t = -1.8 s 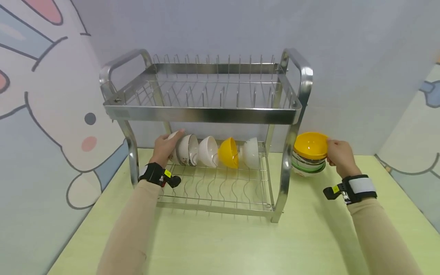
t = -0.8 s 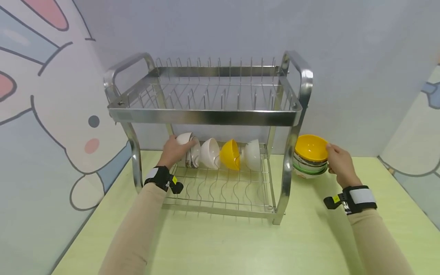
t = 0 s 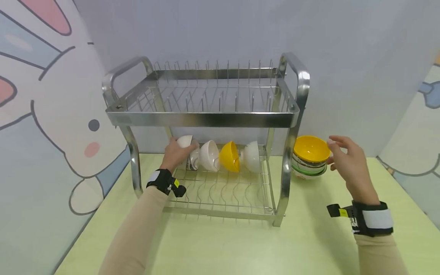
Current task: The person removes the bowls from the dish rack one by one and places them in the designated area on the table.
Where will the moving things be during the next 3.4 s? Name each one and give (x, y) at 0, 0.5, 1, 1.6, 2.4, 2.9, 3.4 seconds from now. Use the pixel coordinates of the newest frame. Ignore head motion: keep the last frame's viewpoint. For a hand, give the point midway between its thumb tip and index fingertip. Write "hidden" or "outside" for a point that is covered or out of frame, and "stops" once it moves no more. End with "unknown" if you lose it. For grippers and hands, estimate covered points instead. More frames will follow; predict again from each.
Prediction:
wide white bowl with speckled dark rim: (185, 146) (181, 143) (178, 145) (201, 178) (258, 199) (259, 194) (316, 175)
left hand: (187, 141) (183, 137) (182, 139) (198, 164) (238, 176) (238, 170) (217, 155)
right hand: (323, 138) (314, 138) (311, 143) (275, 171) (265, 171) (266, 168) (320, 150)

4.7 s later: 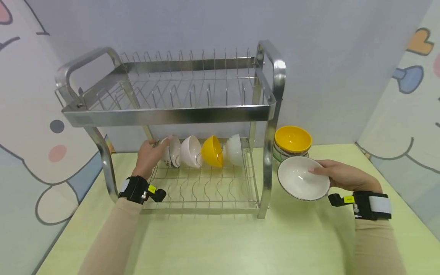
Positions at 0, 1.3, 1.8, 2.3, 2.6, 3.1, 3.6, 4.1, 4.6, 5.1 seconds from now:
wide white bowl with speckled dark rim: (303, 179) (300, 192) (300, 192) (288, 193) stops
white patterned bowl with speckled rim: (170, 151) (170, 152) (170, 151) (158, 145) (160, 146) (190, 161) (232, 186) (238, 189) (245, 187) (312, 172)
left hand: (161, 138) (173, 144) (171, 143) (159, 139) (157, 138) (182, 149) (218, 165) (222, 167) (219, 162) (180, 142)
right hand: (300, 167) (297, 183) (303, 178) (319, 158) (318, 159) (302, 180) (255, 173) (243, 164) (248, 158) (311, 148)

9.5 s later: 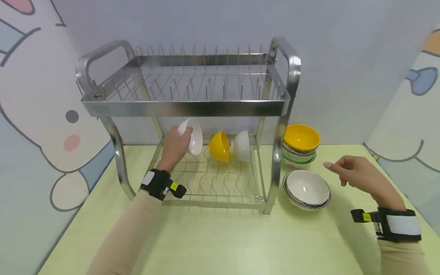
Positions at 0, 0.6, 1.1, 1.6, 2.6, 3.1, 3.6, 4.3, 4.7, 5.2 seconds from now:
plain white bowl: (191, 136) (207, 158) (245, 189) (254, 200) (281, 188) (337, 171) (322, 177) (313, 183) stops
left hand: (187, 130) (199, 146) (233, 171) (243, 179) (239, 171) (220, 159) (210, 139) (216, 136) (221, 138) (222, 139)
right hand: (324, 168) (310, 165) (276, 175) (255, 180) (280, 168) (332, 156) (323, 170) (314, 173) (312, 176) (310, 173)

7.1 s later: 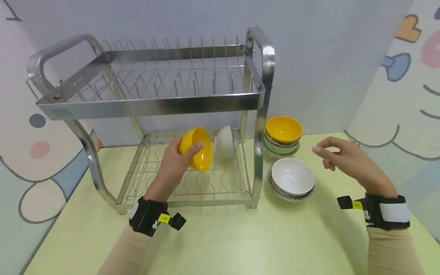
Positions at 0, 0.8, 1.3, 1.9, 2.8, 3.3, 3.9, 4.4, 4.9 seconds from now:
yellow bowl: (197, 149) (230, 194) (231, 199) (232, 193) (297, 152) (295, 160) (289, 172) (291, 174) (292, 173)
small white bowl with brown rim: (225, 143) (225, 143) (225, 143) (225, 143) (225, 143) (225, 143) (225, 137) (227, 135) (229, 135)
left hand: (198, 142) (231, 181) (230, 180) (226, 178) (209, 158) (212, 140) (221, 135) (229, 135) (229, 135)
right hand: (310, 152) (267, 172) (240, 175) (236, 174) (302, 139) (298, 149) (290, 158) stops

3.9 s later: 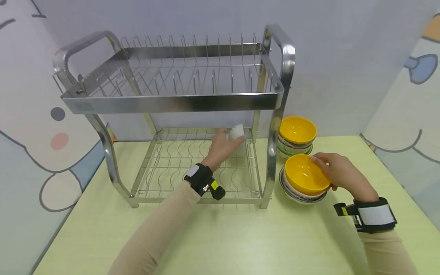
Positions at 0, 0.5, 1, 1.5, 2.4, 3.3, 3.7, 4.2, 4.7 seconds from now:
yellow bowl: (307, 175) (310, 176) (314, 176) (318, 175) stops
small white bowl with brown rim: (237, 136) (239, 134) (241, 134) (245, 135) (223, 143) (240, 189) (245, 198) (248, 198) (274, 184)
left hand: (233, 134) (240, 134) (241, 134) (243, 135) (216, 136) (225, 175) (232, 183) (236, 182) (221, 168)
right hand: (303, 159) (302, 162) (305, 160) (313, 156) (310, 150) (252, 179) (247, 183) (251, 180) (273, 164)

